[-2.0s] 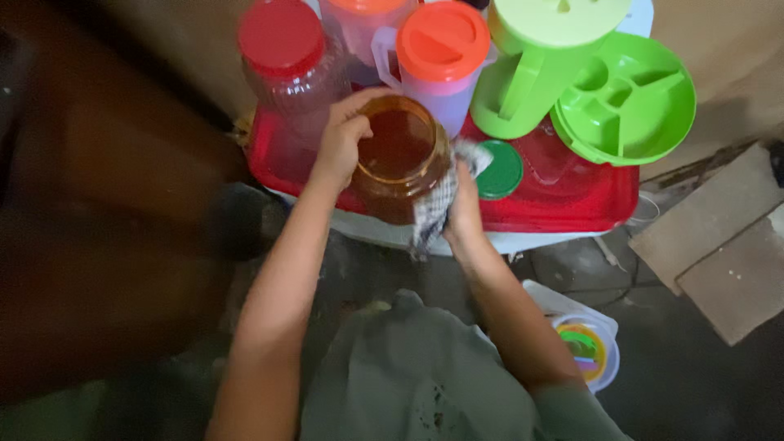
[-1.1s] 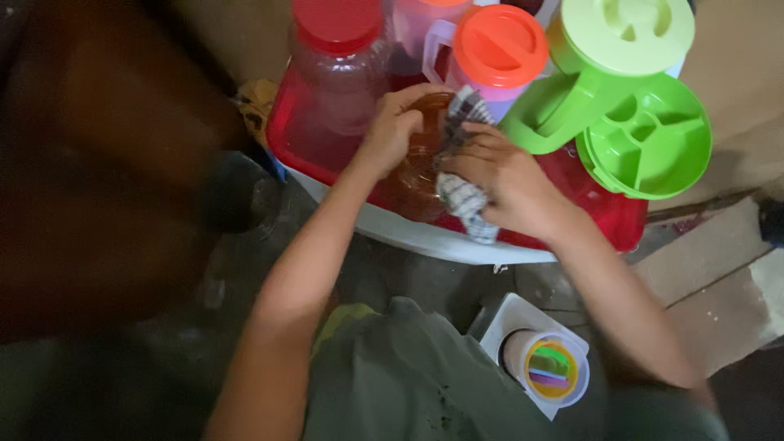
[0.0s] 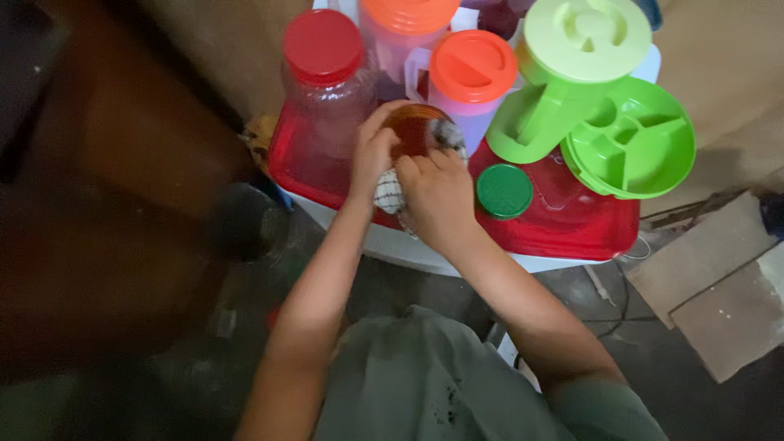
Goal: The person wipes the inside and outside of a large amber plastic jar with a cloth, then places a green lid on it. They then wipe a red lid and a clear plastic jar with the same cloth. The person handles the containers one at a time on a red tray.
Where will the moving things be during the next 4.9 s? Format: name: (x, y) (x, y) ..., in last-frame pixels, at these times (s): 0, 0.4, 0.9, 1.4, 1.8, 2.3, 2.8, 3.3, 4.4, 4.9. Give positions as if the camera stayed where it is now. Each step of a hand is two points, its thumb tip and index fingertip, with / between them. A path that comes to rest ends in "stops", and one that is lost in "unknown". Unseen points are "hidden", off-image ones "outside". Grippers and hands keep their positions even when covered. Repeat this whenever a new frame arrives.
large amber plastic jar: (414, 149) (410, 155) (402, 141) (405, 156) (417, 158) (417, 162) (414, 160) (412, 224) (424, 345) (410, 338)
white checkered cloth: (398, 186) (450, 202) (419, 197) (411, 207) (431, 210) (386, 192) (412, 221) (466, 288) outside outside
left hand: (395, 138)/(414, 107) (407, 208)/(368, 126) (423, 192)/(354, 142) (424, 211)/(359, 150) (432, 218)/(361, 162) (418, 198)/(366, 162) (403, 230)/(355, 151) (325, 196)/(381, 208) (386, 277)/(436, 264) (369, 251)/(432, 242)
right hand: (408, 207)/(405, 177) (417, 185)/(415, 170) (405, 173)/(396, 158) (409, 195)/(403, 180) (418, 197)/(413, 182) (395, 192)/(399, 178) (402, 194)/(402, 177) (469, 254)/(478, 259) (451, 422)/(476, 423) (390, 427)/(440, 397)

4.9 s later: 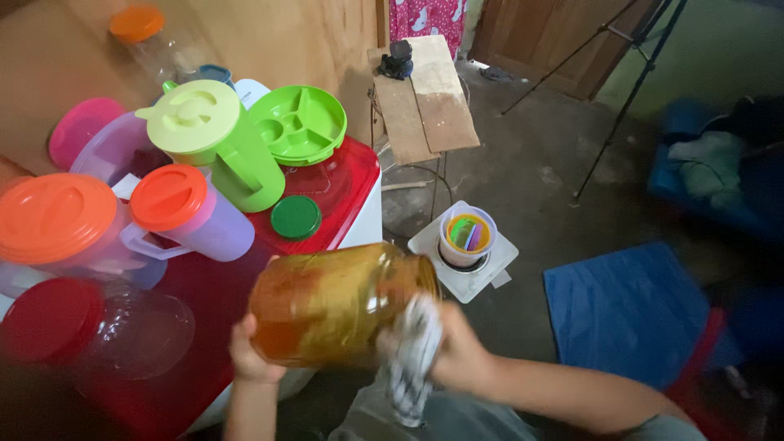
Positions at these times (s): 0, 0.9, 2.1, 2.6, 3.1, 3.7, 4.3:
large amber plastic jar: (337, 306) (294, 288) (199, 258) (193, 270) (194, 259) (192, 253) (200, 248)
white checkered cloth: (413, 355) (356, 288) (224, 296) (242, 264) (213, 297) (207, 296) (215, 291)
left hand: (250, 316)/(280, 265) (299, 345)/(212, 308) (277, 284)/(174, 312) (245, 279)/(144, 284) (240, 284)/(155, 292) (224, 289)/(150, 284) (246, 276)/(167, 287)
right hand: (387, 342)/(380, 294) (324, 268)/(323, 250) (220, 279)/(198, 270) (247, 253)/(202, 253) (210, 289)/(191, 278) (208, 283)/(180, 278) (215, 280)/(184, 269)

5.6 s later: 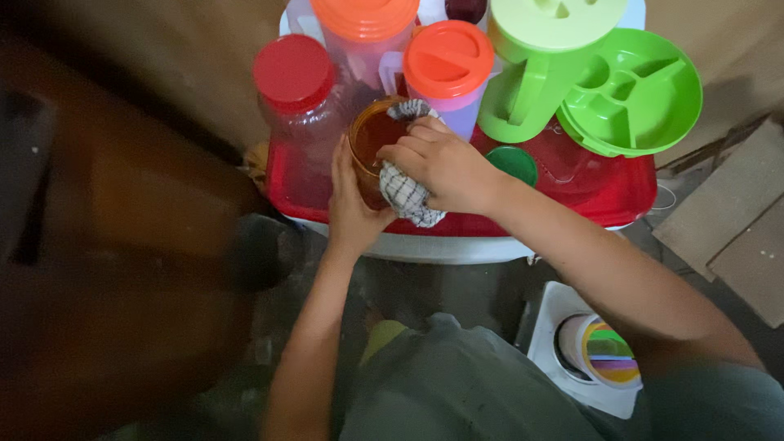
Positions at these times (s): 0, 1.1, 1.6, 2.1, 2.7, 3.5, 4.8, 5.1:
large amber plastic jar: (387, 152) (390, 134) (397, 143) (405, 147) (402, 154) (407, 211) (423, 219) (415, 220)
white checkered cloth: (407, 190) (357, 183) (375, 200) (434, 211) (445, 234) (554, 245) (542, 213) (537, 209)
left hand: (407, 208)/(345, 137) (389, 191)/(344, 133) (371, 125)/(374, 99) (375, 126)/(385, 92) (442, 181)/(412, 166) (402, 250)/(375, 234) (405, 273)/(376, 251) (314, 251)/(342, 227)
right hand: (425, 192)/(386, 154) (361, 164)/(354, 141) (379, 181)/(369, 157) (429, 239)/(415, 220) (465, 211)/(458, 202) (536, 210)/(516, 199) (471, 199)/(460, 195) (493, 187)/(491, 175)

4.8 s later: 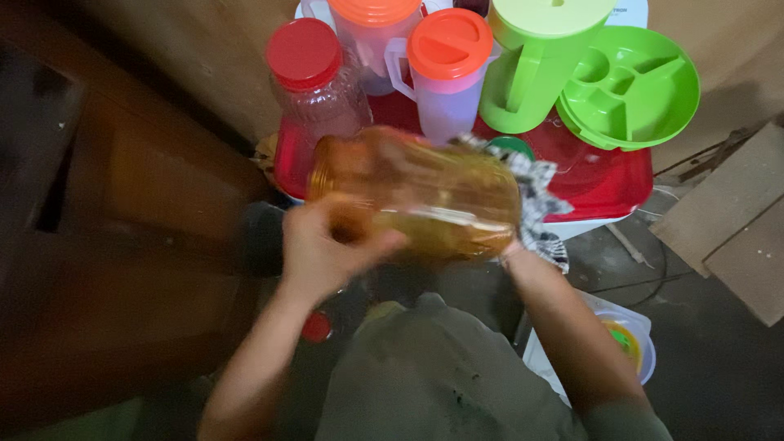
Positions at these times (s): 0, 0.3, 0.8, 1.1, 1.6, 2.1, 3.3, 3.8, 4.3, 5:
large amber plastic jar: (414, 198) (408, 201) (388, 195) (381, 161) (371, 158) (396, 175) (390, 190) (379, 164) (385, 142) (390, 140)
white checkered cloth: (533, 200) (525, 192) (483, 188) (453, 116) (478, 202) (528, 204) (513, 244) (487, 213) (492, 202) (453, 135)
left hand: (390, 242)/(365, 222) (311, 227)/(340, 208) (316, 216)/(367, 194) (326, 211)/(371, 187) (336, 196)/(377, 172) (316, 203)/(361, 179) (343, 202)/(337, 206) (404, 171)/(358, 175) (425, 169)/(391, 158) (418, 165)/(400, 135)
right hand: (464, 184)/(455, 180) (482, 170)/(482, 158) (457, 142)/(453, 134) (430, 114)/(420, 118) (453, 149)/(449, 132) (474, 186)/(498, 137) (497, 211)/(482, 199) (486, 209)/(499, 172) (526, 199)/(506, 184) (471, 136)/(491, 85)

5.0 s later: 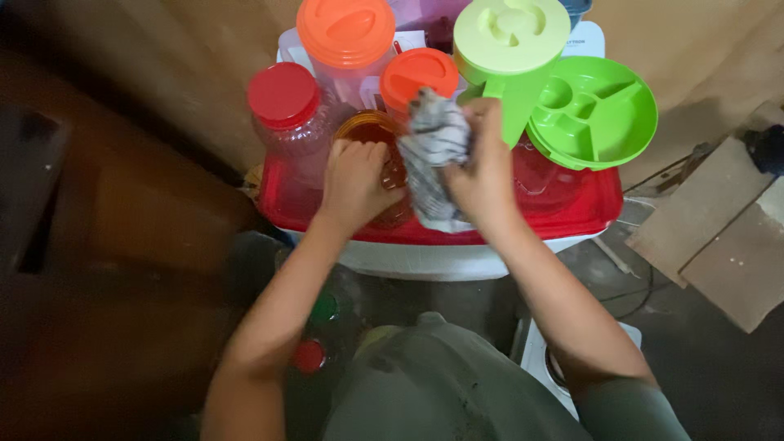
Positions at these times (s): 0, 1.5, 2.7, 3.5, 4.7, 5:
large amber plastic jar: (374, 165) (448, 220) (459, 225) (456, 251) (413, 190) (420, 193)
white checkered cloth: (432, 159) (448, 282) (427, 218) (448, 243) (420, 234) (435, 240)
left hand: (402, 187)/(383, 160) (399, 216)/(441, 218) (420, 223)/(436, 225) (396, 230)/(429, 222) (348, 189)/(380, 175) (356, 191)/(384, 175)
right hand: (449, 159)/(463, 113) (466, 275)/(454, 256) (427, 222)/(429, 199) (450, 228)/(437, 214) (429, 234)/(421, 224) (442, 239)/(437, 234)

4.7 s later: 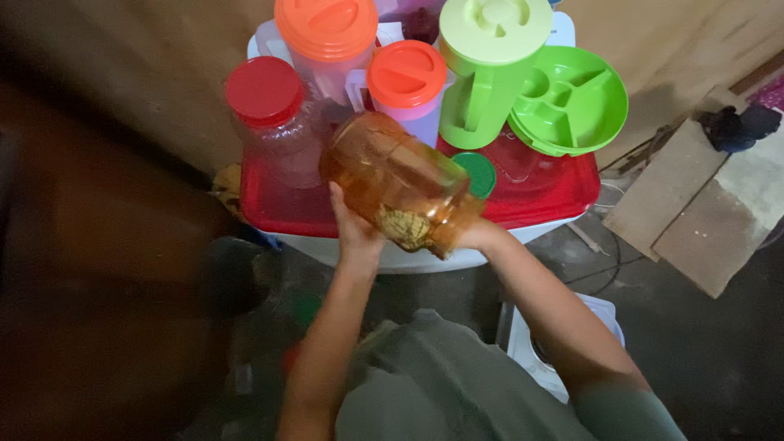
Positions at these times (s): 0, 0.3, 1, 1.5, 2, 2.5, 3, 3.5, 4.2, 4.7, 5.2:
large amber plastic jar: (399, 184) (407, 187) (398, 181) (420, 196) (398, 189) (413, 199) (402, 188) (395, 185) stops
white checkered cloth: (408, 228) (424, 233) (474, 248) (409, 180) (418, 240) (422, 225) (452, 254) (466, 274) (453, 251) (494, 288) (450, 274)
left hand: (334, 186)/(365, 170) (342, 187)/(368, 169) (334, 184)/(363, 168) (351, 192)/(380, 175) (333, 187)/(364, 171) (350, 186)/(379, 170) (336, 187)/(368, 169) (328, 191)/(361, 169) stops
right hand: (418, 227)/(409, 217) (431, 232)/(426, 226) (478, 243)/(487, 215) (391, 220)/(381, 197) (438, 256)/(417, 232) (435, 264)/(409, 231) (462, 261)/(440, 225) (487, 246)/(473, 243) (459, 233)/(428, 216) (493, 273)/(472, 261) (498, 236)/(460, 233)

